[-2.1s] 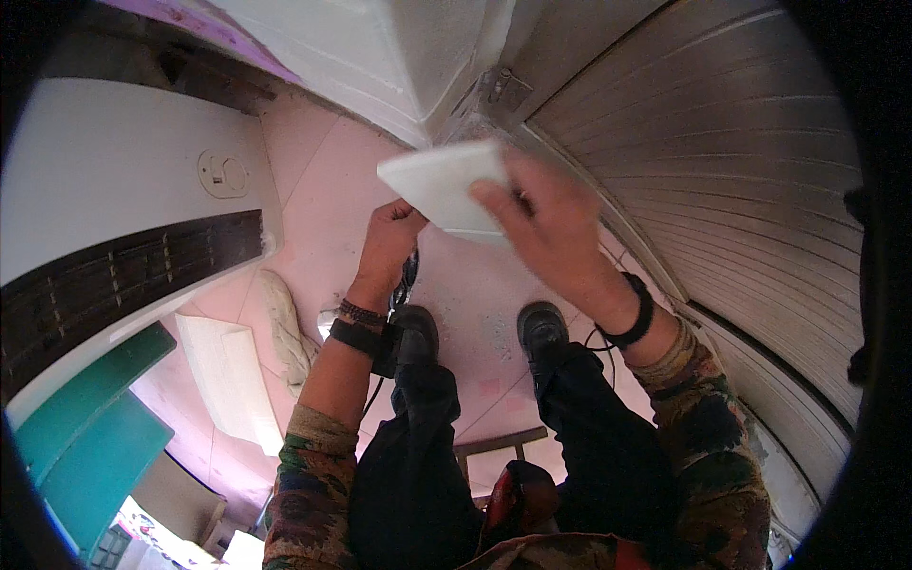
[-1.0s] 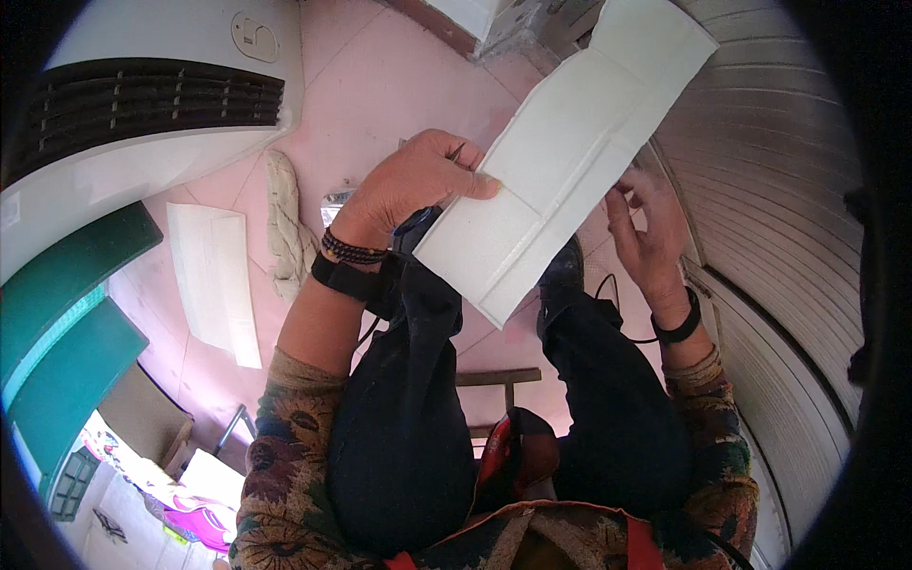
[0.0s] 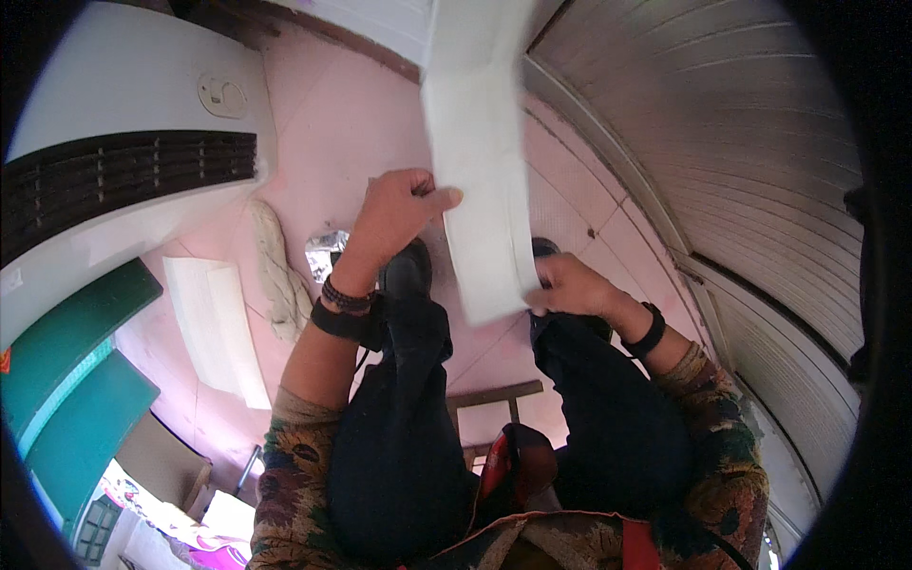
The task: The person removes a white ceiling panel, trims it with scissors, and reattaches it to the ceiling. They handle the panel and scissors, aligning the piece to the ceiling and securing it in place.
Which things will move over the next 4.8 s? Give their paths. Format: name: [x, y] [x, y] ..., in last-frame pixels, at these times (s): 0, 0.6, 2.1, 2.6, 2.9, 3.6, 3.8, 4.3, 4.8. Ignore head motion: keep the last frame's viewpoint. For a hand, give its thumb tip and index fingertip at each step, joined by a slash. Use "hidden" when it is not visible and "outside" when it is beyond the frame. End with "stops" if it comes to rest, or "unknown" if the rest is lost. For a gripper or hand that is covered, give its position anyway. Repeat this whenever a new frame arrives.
white foam panel strip: [479, 150] [446, 207] [517, 161] [504, 100] [496, 102] [479, 101] [454, 87] hidden hidden
black-handled scissors: hidden hidden [408, 221] [429, 225] [429, 226] [427, 228] [427, 227] [471, 402] [666, 528]
left hand: [455, 197]/[436, 209] [395, 214]/[374, 230] [423, 144]/[427, 143] [453, 134]/[453, 133] [457, 132]/[458, 129] [433, 140]/[448, 130] [417, 128]/[426, 129] [184, 332]/[302, 304] unknown
right hand: [529, 294]/[526, 291] [584, 227]/[580, 216] [553, 136]/[551, 123] [530, 93]/[529, 80] [509, 92]/[517, 81] [522, 77]/[516, 77] [548, 100]/[555, 69] [480, 377]/[485, 295] [617, 557]/[651, 514]

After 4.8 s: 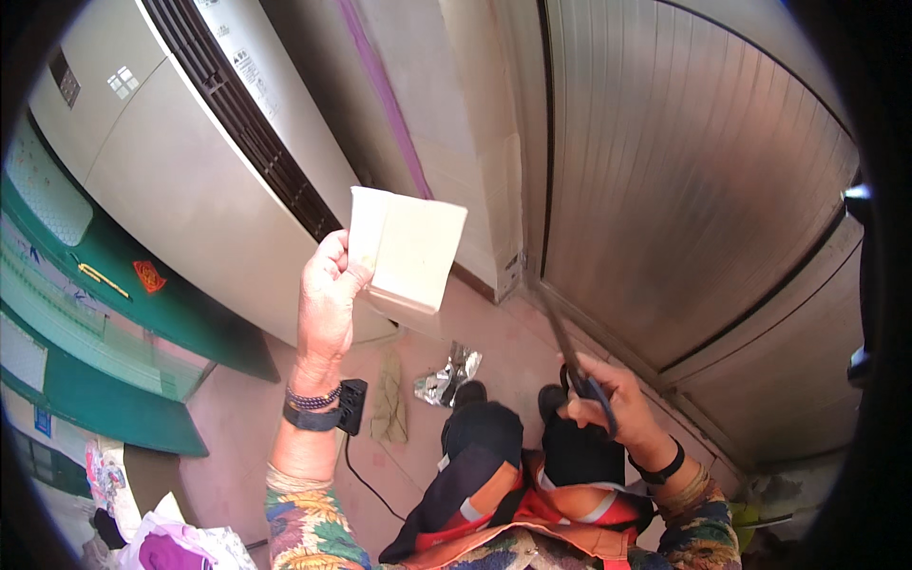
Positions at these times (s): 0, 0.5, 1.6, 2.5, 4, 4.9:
white foam panel strip: [406, 256] [440, 420] [489, 459] [489, 464] [500, 467] [504, 465]
black-handled scissors: [573, 363] [559, 457] [572, 499] stops
left hand: [372, 252]/[373, 237] [426, 394]/[406, 385] [492, 421]/[490, 420] [498, 423]/[501, 426] [509, 430]/[512, 432] [513, 430]/[514, 432]
right hand: [566, 410]/[559, 357] [587, 500]/[536, 451] [587, 520]/[558, 505] [581, 531]/[557, 513] [588, 529]/[561, 508] [583, 526]/[564, 507]

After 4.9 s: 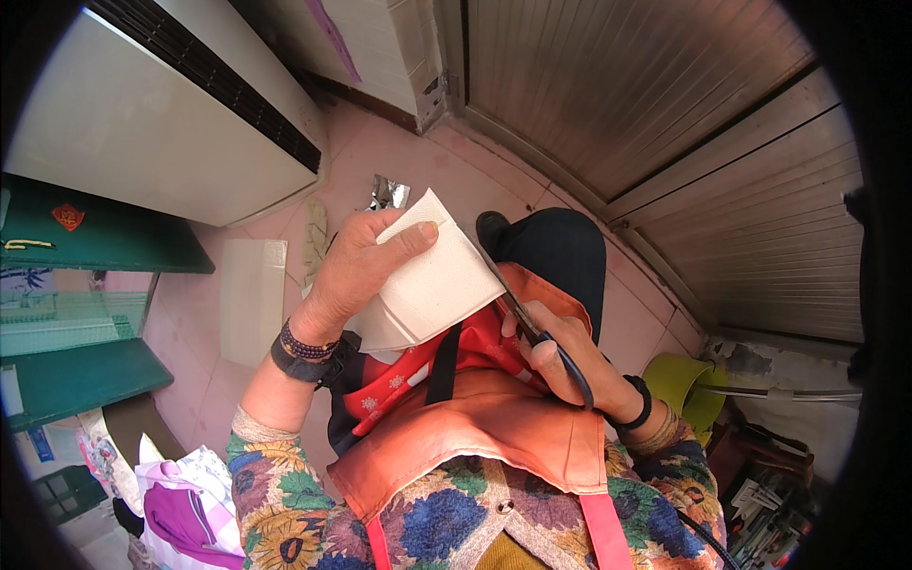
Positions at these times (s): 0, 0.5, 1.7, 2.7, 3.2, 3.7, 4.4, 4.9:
white foam panel strip: [430, 279] [426, 277] [426, 276] [431, 295] [437, 302] stops
left hand: [431, 229]/[437, 238] [425, 222]/[437, 230] [425, 224]/[434, 231] [438, 246]/[450, 247] [452, 251]/[460, 254] [456, 256]/[463, 263] [456, 249]/[468, 263] [456, 248]/[468, 263]
right hand: [541, 351]/[514, 333] [549, 356]/[513, 334] [526, 347]/[524, 334] [560, 343]/[502, 323] [544, 345]/[511, 331] [536, 342]/[518, 331] [534, 334]/[511, 322] [530, 335]/[509, 318]

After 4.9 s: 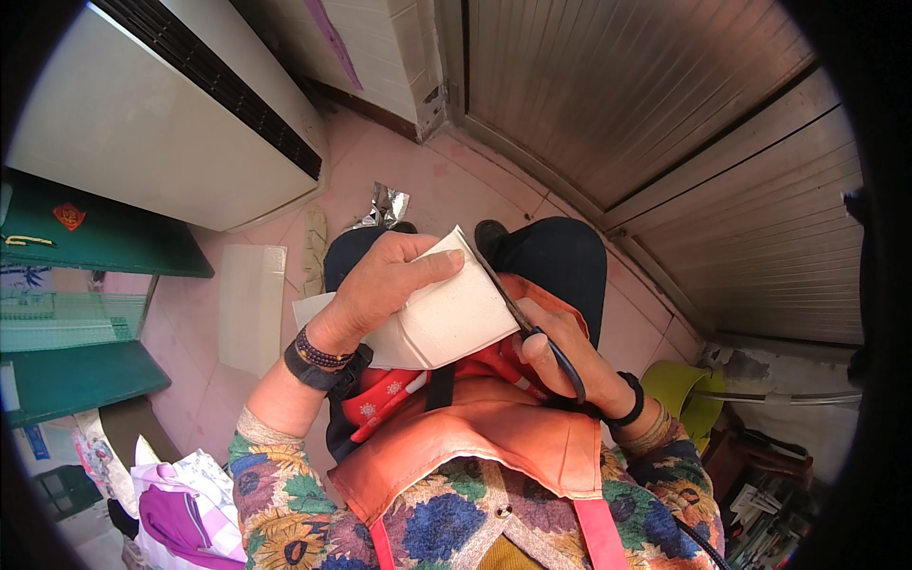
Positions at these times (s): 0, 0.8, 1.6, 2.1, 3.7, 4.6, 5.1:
white foam panel strip: [442, 311] [443, 311] [444, 322] [445, 321] [440, 309] [420, 289] [408, 323]
black-handled scissors: [520, 319] [524, 321] [517, 311] [517, 307] [524, 316] [548, 273] [518, 307]
left hand: [458, 257]/[469, 271] [458, 255]/[472, 269] [469, 265]/[475, 284] [471, 265]/[476, 284] [460, 261]/[461, 261] [422, 240]/[428, 237] [413, 284]/[402, 274]
right hand: [530, 342]/[509, 326] [521, 337]/[513, 330] [534, 335]/[504, 307] [535, 323]/[495, 298] [528, 341]/[505, 310] [585, 287]/[523, 287] [500, 376]/[507, 286]

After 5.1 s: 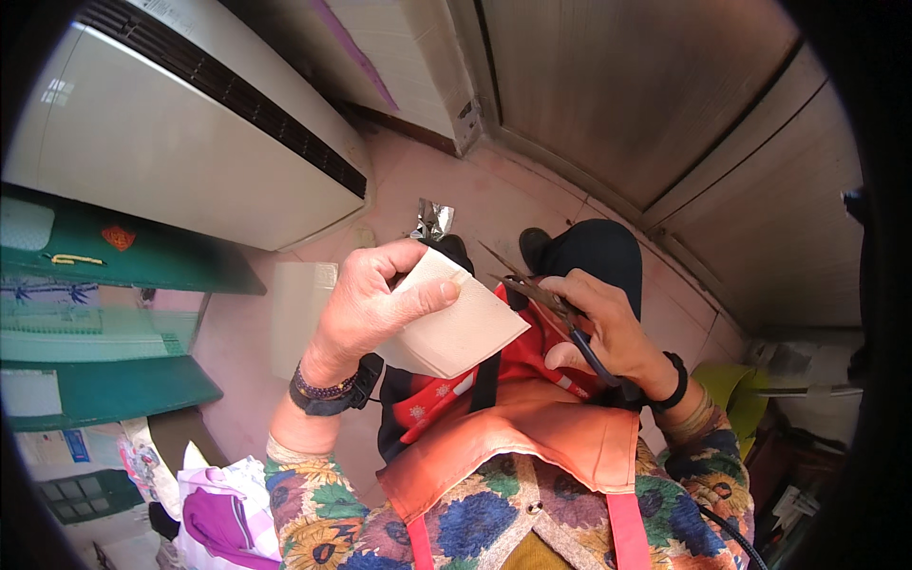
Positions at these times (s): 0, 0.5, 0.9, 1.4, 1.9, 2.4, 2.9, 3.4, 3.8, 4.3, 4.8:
white foam panel strip: [453, 325] [461, 319] [464, 314] [462, 312] [461, 313] [463, 314] [464, 314] [460, 313] [463, 312] [472, 316] [473, 318]
black-handled scissors: [556, 308] [536, 306] [538, 302] [536, 302] [535, 303] [535, 302] [536, 299] [531, 293] [531, 292] [537, 295] [540, 295]
left hand: [456, 289]/[447, 281] [462, 287]/[462, 273] [458, 285]/[460, 269] [455, 280]/[458, 264] [453, 277]/[461, 263] [451, 282]/[459, 270] [445, 267]/[450, 257] [443, 267]/[447, 254] [446, 268]/[451, 255] [453, 272]/[457, 256] [457, 274]/[464, 258]
right hand: [541, 374]/[545, 289] [532, 373]/[553, 299] [534, 368]/[551, 290] [535, 364]/[553, 291] [535, 364]/[549, 295] [534, 366]/[565, 315] [536, 367]/[555, 300] [537, 387]/[552, 293] [539, 391]/[548, 292] [532, 369]/[562, 302] [536, 364]/[566, 304]

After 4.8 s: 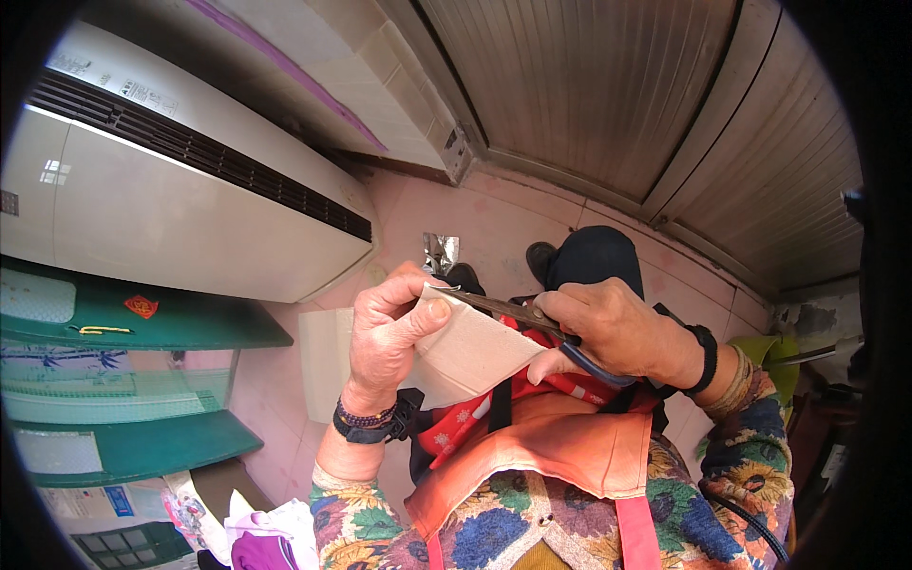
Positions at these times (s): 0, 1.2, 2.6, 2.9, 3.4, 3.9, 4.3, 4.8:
white foam panel strip: [466, 349] [496, 358] [363, 242] [367, 249] [374, 252] [381, 255] [376, 256] [375, 260]
black-handled scissors: [530, 316] [545, 275] [552, 338] [550, 338] [548, 338] [545, 335] stops
left hand: [444, 312]/[450, 295] [497, 318]/[479, 257] [427, 305]/[418, 270] [424, 305]/[414, 271] unknown
right hand: [535, 382]/[558, 320] [530, 317]/[521, 282] [574, 371]/[542, 344] [571, 368]/[541, 342] [566, 364]/[541, 343] [558, 356]/[544, 349] [554, 352]/[545, 351] [548, 355]/[549, 352]

